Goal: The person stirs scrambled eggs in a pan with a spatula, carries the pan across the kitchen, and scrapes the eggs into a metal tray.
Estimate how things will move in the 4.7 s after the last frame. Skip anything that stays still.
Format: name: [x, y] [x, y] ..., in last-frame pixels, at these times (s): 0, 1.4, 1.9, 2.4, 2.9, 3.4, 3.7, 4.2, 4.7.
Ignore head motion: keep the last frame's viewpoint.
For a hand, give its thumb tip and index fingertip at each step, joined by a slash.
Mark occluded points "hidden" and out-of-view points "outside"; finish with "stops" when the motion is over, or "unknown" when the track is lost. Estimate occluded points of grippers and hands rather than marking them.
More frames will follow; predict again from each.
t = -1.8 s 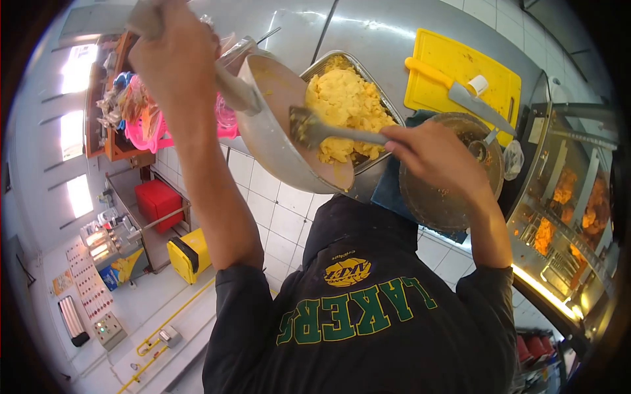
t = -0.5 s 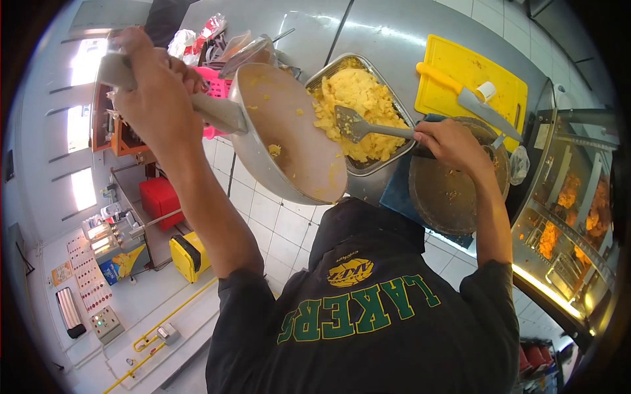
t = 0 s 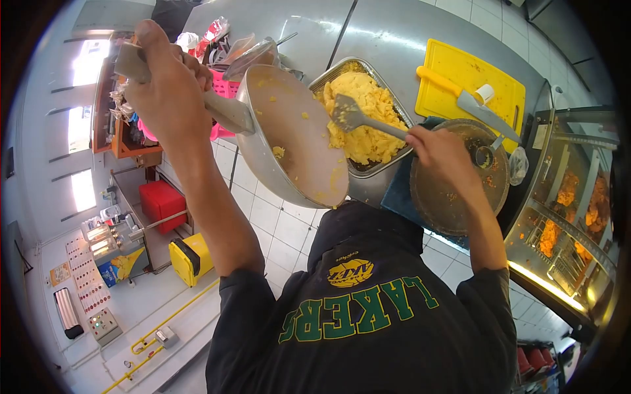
grey frying pan: [290, 136] [218, 163] [221, 171] [260, 161] [267, 163] [284, 160] [286, 155] [283, 156] [283, 160]
grey slotted spatula: [375, 124] [354, 145] [347, 151] [339, 163] [324, 166] [278, 164] [286, 207] [286, 181] [302, 144]
left hand: [150, 23]/[174, 68] [108, 81]/[148, 105] [102, 101]/[133, 122] [103, 145]/[128, 156] [106, 162]/[132, 169] [118, 163]/[141, 174] [119, 166]/[143, 174] [115, 175]/[142, 179] [118, 179]/[146, 182]
right hand: [412, 141]/[415, 141] [393, 173]/[394, 160] [388, 184]/[388, 171] [380, 180]/[388, 175] [371, 174]/[389, 168] [329, 184]/[348, 184] [338, 210]/[356, 211] [320, 210]/[331, 203] [335, 174]/[348, 176]

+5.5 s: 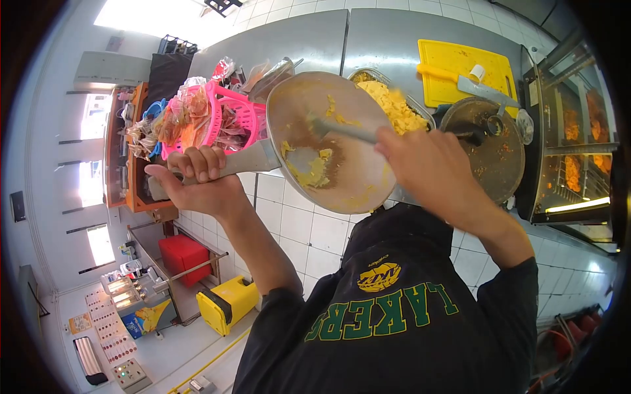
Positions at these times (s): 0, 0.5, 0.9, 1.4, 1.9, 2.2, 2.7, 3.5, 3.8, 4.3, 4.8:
grey frying pan: [328, 143] [321, 136] [332, 142] [329, 151] [333, 150] [329, 150] [326, 146] [321, 139] [318, 136] [319, 136] [315, 130]
grey slotted spatula: [349, 131] [348, 149] [342, 124] [368, 150] [358, 148] [371, 126] [345, 145] [368, 121] [361, 126] [354, 146] [347, 160]
right hand: [387, 149]/[396, 145] [424, 156]/[412, 146] [410, 150]/[386, 126] [433, 137]/[409, 135] [431, 138]/[404, 134] [437, 131]/[413, 121] [420, 141]/[393, 129] [427, 132]/[415, 117] [418, 138]/[421, 127] [412, 150]/[417, 138] [397, 140]/[405, 148]

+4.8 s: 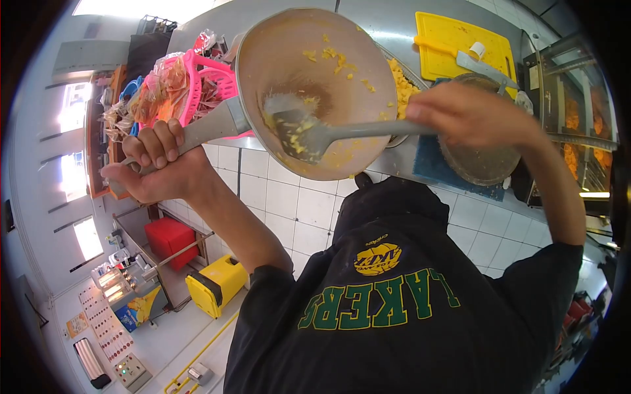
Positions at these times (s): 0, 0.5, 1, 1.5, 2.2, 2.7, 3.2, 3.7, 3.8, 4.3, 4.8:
grey frying pan: [312, 96] [345, 96] [331, 87] [308, 86] [310, 88] [298, 87] [302, 85] [284, 71] [274, 69] [276, 61] [303, 46]
grey slotted spatula: [350, 130] [360, 113] [338, 81] [347, 156] [335, 118] [347, 92] [329, 62] [331, 74] [351, 92] [351, 97] [368, 79]
left hand: [101, 175]/[146, 164] [100, 170]/[152, 159] [94, 177]/[148, 154] [96, 186]/[146, 161] [105, 181]/[162, 156] [101, 188]/[157, 162] [109, 164]/[167, 143] [103, 164]/[160, 137] [106, 163]/[161, 135] [106, 165]/[174, 134] [117, 140]/[193, 107]
right hand: [410, 109]/[416, 119] [380, 90]/[399, 66] [388, 66]/[411, 55] [412, 171]/[416, 154] [390, 150]/[388, 131] [383, 117]/[393, 109] [360, 79]/[373, 75] [370, 107]/[375, 104] [386, 116]/[392, 111] [389, 123]/[390, 112] [400, 101]/[404, 102]

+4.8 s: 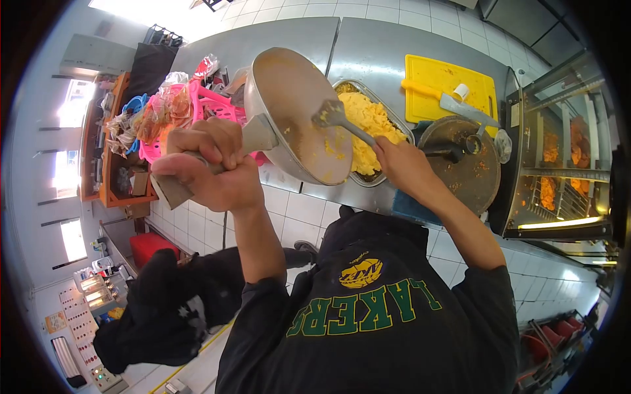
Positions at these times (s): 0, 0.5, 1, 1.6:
grey frying pan: [295, 117] [331, 101] [372, 95] [376, 102]
grey slotted spatula: [352, 127] [360, 119] [367, 137] [373, 149]
left hand: [146, 176]/[207, 157] [127, 154]/[211, 133] [162, 163]/[255, 129] [184, 177]/[268, 137]
right hand: [379, 148]/[383, 148] [390, 136]/[387, 135] [411, 147]/[407, 140] [416, 167]/[409, 154]

